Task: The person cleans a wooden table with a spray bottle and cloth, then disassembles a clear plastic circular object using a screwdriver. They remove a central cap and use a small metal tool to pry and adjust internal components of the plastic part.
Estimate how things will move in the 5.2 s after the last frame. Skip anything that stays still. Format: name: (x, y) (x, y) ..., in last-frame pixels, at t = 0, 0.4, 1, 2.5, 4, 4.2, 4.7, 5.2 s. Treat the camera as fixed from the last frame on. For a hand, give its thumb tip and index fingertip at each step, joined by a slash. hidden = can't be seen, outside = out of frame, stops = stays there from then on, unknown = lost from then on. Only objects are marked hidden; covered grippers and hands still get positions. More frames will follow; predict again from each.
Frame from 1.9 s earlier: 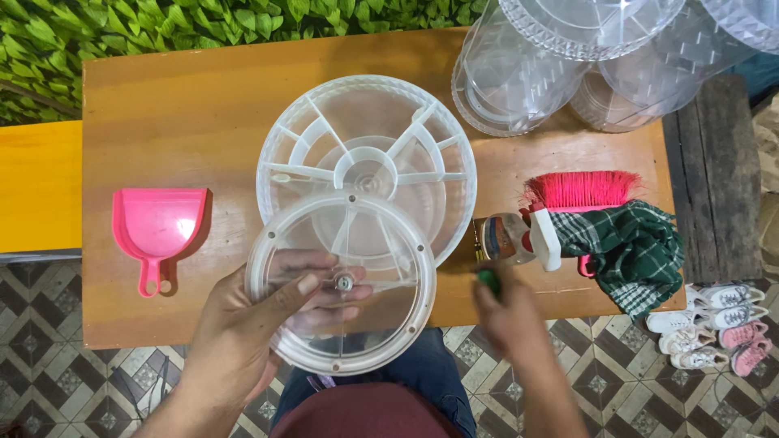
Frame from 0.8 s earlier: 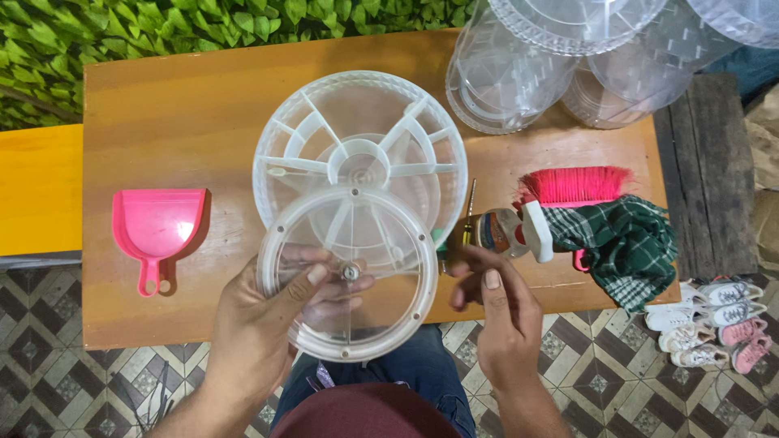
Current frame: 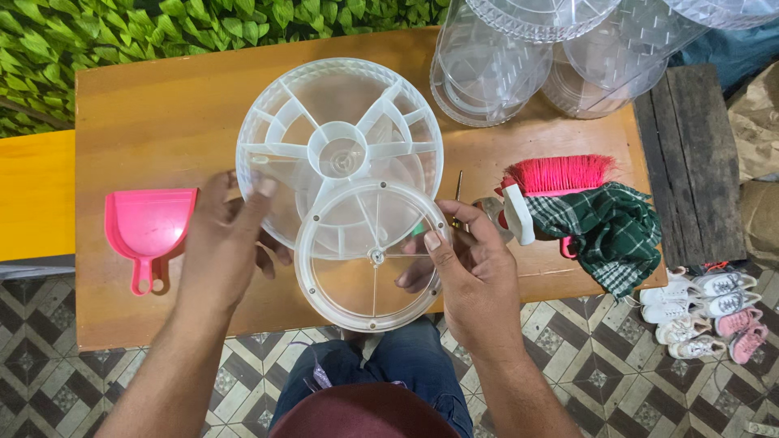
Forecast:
small clear round plastic cap: (375, 257) (374, 250) (185, 277) (255, 250) (241, 267) (236, 264) (224, 262) (227, 258)
pink dustpan: (150, 226) (150, 226) (150, 226) (150, 226) (160, 228) (170, 214) (152, 188) (173, 182)
left hand: (260, 185)/(257, 181) (251, 200)/(282, 226) (112, 282)/(143, 272) (233, 265)/(223, 237) (191, 273)/(153, 251) (180, 262)/(165, 232) (157, 226)/(133, 188) (160, 206)/(155, 171)
right hand: (434, 235)/(436, 207) (437, 231)/(436, 200) (246, 273)/(263, 216) (280, 252)/(281, 217) (242, 294)/(250, 240) (227, 291)/(238, 237) (214, 295)/(227, 238) (212, 298)/(228, 239)

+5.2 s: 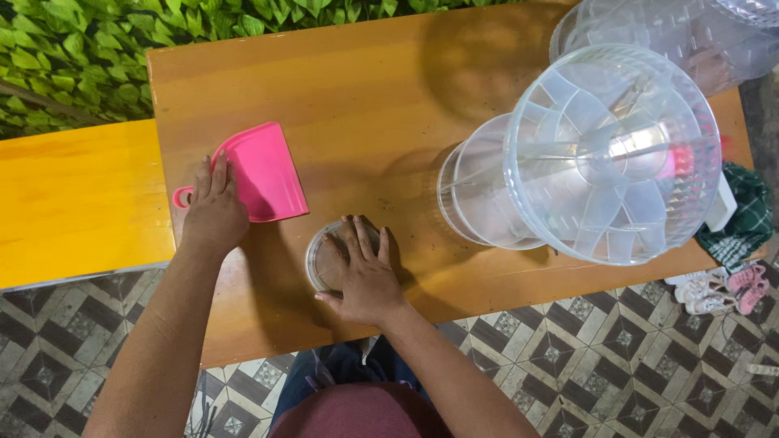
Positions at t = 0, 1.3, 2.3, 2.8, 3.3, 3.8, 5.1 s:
small clear round plastic cap: (338, 257) (394, 262) (449, 237) stops
green-handled screwdriver: (552, 241) (552, 241) (552, 241) (552, 226) (574, 247) (642, 208) hidden
yellow and black screwdriver: hidden hidden hidden (581, 196) (581, 196) (581, 196) (655, 245)
left hand: (236, 202)/(228, 164) (390, 265)/(381, 223) (421, 277)/(408, 250) (435, 278)/(429, 265) (441, 275)/(438, 254) (448, 278)/(443, 251) (481, 249)/(453, 214)
right hand: (320, 299)/(331, 236) (424, 269)/(438, 241) (493, 284)/(487, 261) (538, 245)/(546, 234) (561, 264)/(568, 248) (625, 236)/(644, 216) (655, 270)/(648, 246)

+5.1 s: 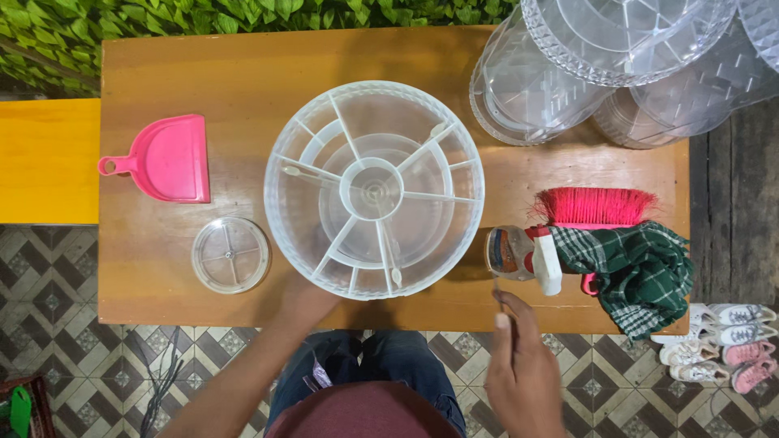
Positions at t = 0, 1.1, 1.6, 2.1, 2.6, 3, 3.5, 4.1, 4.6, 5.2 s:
large clear plastic container with spoked top: (374, 190) (376, 207) (370, 212) (374, 209) (370, 208) (371, 208) (370, 207) (366, 208) (373, 205) (377, 204)
yellow and black screwdriver: (498, 296) hidden (401, 267) (400, 275) (388, 270) (387, 270) (389, 272) (381, 275) (406, 289) (320, 248)
left hand: (360, 268)/(344, 229) (270, 227)/(292, 221) (269, 235)/(280, 226) (269, 229)/(284, 232) (264, 220)/(281, 237) (264, 217)/(279, 238) (262, 217)/(278, 240) (256, 216)/(275, 243) (266, 224)/(284, 239) (269, 226)/(255, 187)
right hand: (498, 321)/(507, 295) (333, 281)/(329, 242) (333, 302)/(334, 279) (332, 293)/(333, 271) (327, 283)/(322, 252) (319, 281)/(318, 247) (310, 277)/(304, 233) (299, 273)/(291, 231) (320, 286)/(316, 250) (346, 299)/(310, 230)

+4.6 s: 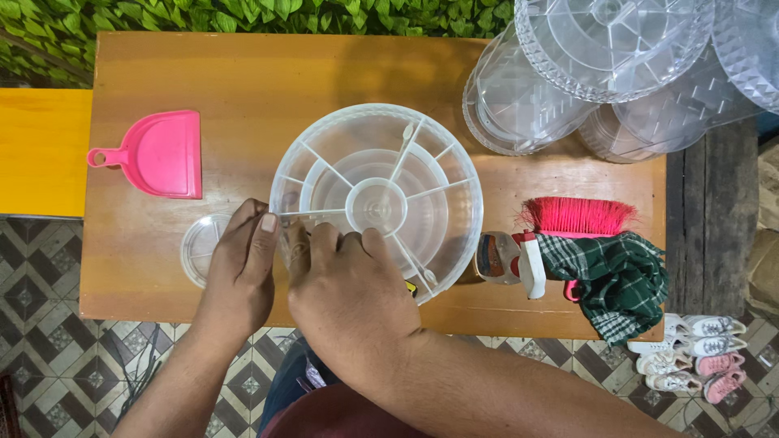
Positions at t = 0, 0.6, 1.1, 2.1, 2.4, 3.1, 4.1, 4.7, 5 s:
yellow and black screwdriver: (409, 287) (329, 244) (280, 240) (270, 249) (321, 230) (222, 237) (207, 166) (197, 157) (199, 158)
left hand: (270, 219)/(285, 235) (274, 221)/(260, 182) (274, 236)/(265, 220) (248, 249)/(249, 228) (252, 255)/(255, 252) (161, 237)/(177, 241) (173, 179)/(178, 188) (178, 169)/(179, 174) (178, 171)/(182, 175)
right hand: (322, 283)/(319, 246) (349, 296)/(315, 226) (327, 286)/(316, 255) (280, 246)/(281, 242) (272, 247)/(276, 266) (207, 254)/(192, 240) (192, 178)/(198, 178) (191, 168)/(198, 170) (191, 170)/(197, 173)

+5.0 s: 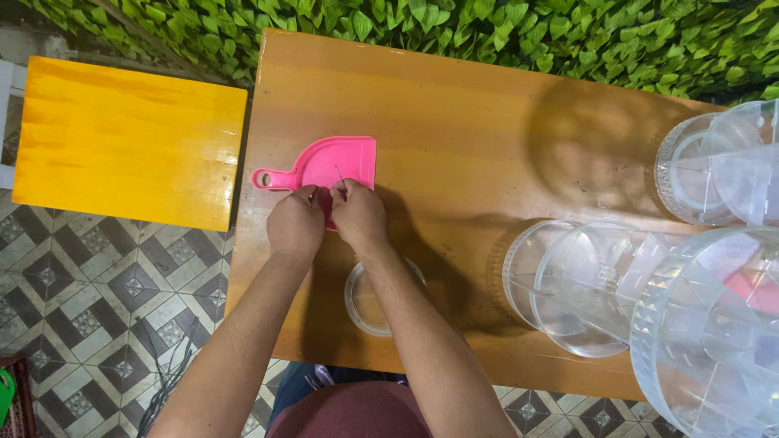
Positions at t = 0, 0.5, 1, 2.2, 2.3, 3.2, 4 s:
large clear plastic container with spoked top: (672, 311) (672, 311) (672, 311) (660, 311) (665, 318) (605, 289) (600, 275)
yellow and black screwdriver: (341, 179) (359, 193) (478, 261) (736, 312) (730, 313) (680, 283) (686, 296)
left hand: (319, 193)/(315, 194) (311, 194)/(308, 194) (445, 238)/(444, 235) (580, 288)/(566, 266) (584, 301)/(566, 264) (567, 385)/(539, 335) (513, 343)/(515, 311)
right hand: (334, 193)/(335, 195) (354, 203)/(352, 201) (486, 300)/(476, 261) (768, 380)/(727, 304) (766, 374)/(727, 308) (725, 314)/(700, 289) (720, 331)/(707, 284)

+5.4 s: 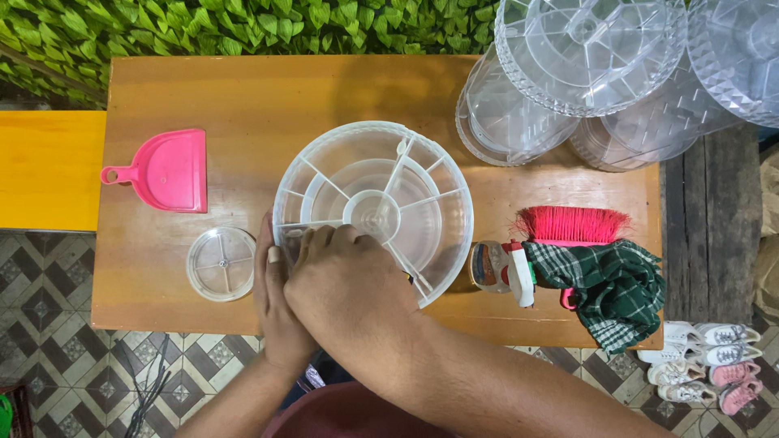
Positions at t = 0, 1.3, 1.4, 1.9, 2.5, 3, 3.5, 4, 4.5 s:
yellow and black screwdriver: (408, 277) (389, 267) (390, 265) (393, 265) (392, 272) (392, 267) (397, 267) (400, 265) (406, 265)
left hand: (274, 254)/(279, 214) (267, 243)/(271, 188) (266, 244)/(272, 191) (270, 246)/(273, 195) (269, 249)/(272, 199) (270, 246)/(265, 201) (282, 252)/(279, 194) (278, 259)/(277, 205) (278, 261)/(276, 206)
right hand: (325, 284)/(329, 264) (324, 267)/(322, 241) (323, 263)/(320, 237) (327, 278)/(328, 260) (329, 280)/(326, 252) (326, 275)/(326, 250) (327, 284)/(330, 261) (335, 294)/(336, 277) (332, 287)/(326, 259)

